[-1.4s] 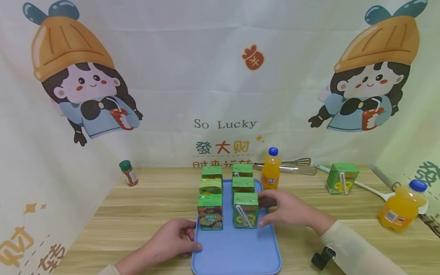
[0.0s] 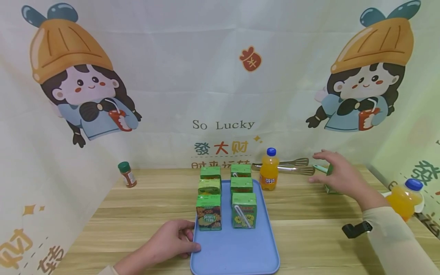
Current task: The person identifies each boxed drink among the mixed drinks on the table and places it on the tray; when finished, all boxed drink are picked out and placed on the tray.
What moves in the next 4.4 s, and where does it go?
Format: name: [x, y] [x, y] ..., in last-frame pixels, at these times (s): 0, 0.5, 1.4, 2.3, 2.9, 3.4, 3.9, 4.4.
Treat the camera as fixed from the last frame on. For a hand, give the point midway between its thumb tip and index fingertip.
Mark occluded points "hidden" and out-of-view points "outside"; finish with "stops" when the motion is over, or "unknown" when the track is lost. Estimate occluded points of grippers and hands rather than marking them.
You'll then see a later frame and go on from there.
green juice box with straw: [333, 180] [333, 180] [335, 178] [332, 179] [324, 180] [316, 182] [302, 184] [287, 195]
right hand: [298, 166] [310, 164] [318, 167] [317, 168] [309, 173] [300, 176] [287, 177] [274, 187]

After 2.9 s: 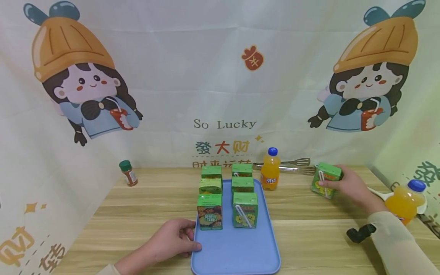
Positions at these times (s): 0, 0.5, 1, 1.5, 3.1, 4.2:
green juice box with straw: [326, 180] [318, 182] [304, 184] [290, 195] [254, 231] [246, 231]
right hand: [310, 173] [301, 176] [288, 177] [275, 187] [240, 222] [233, 224]

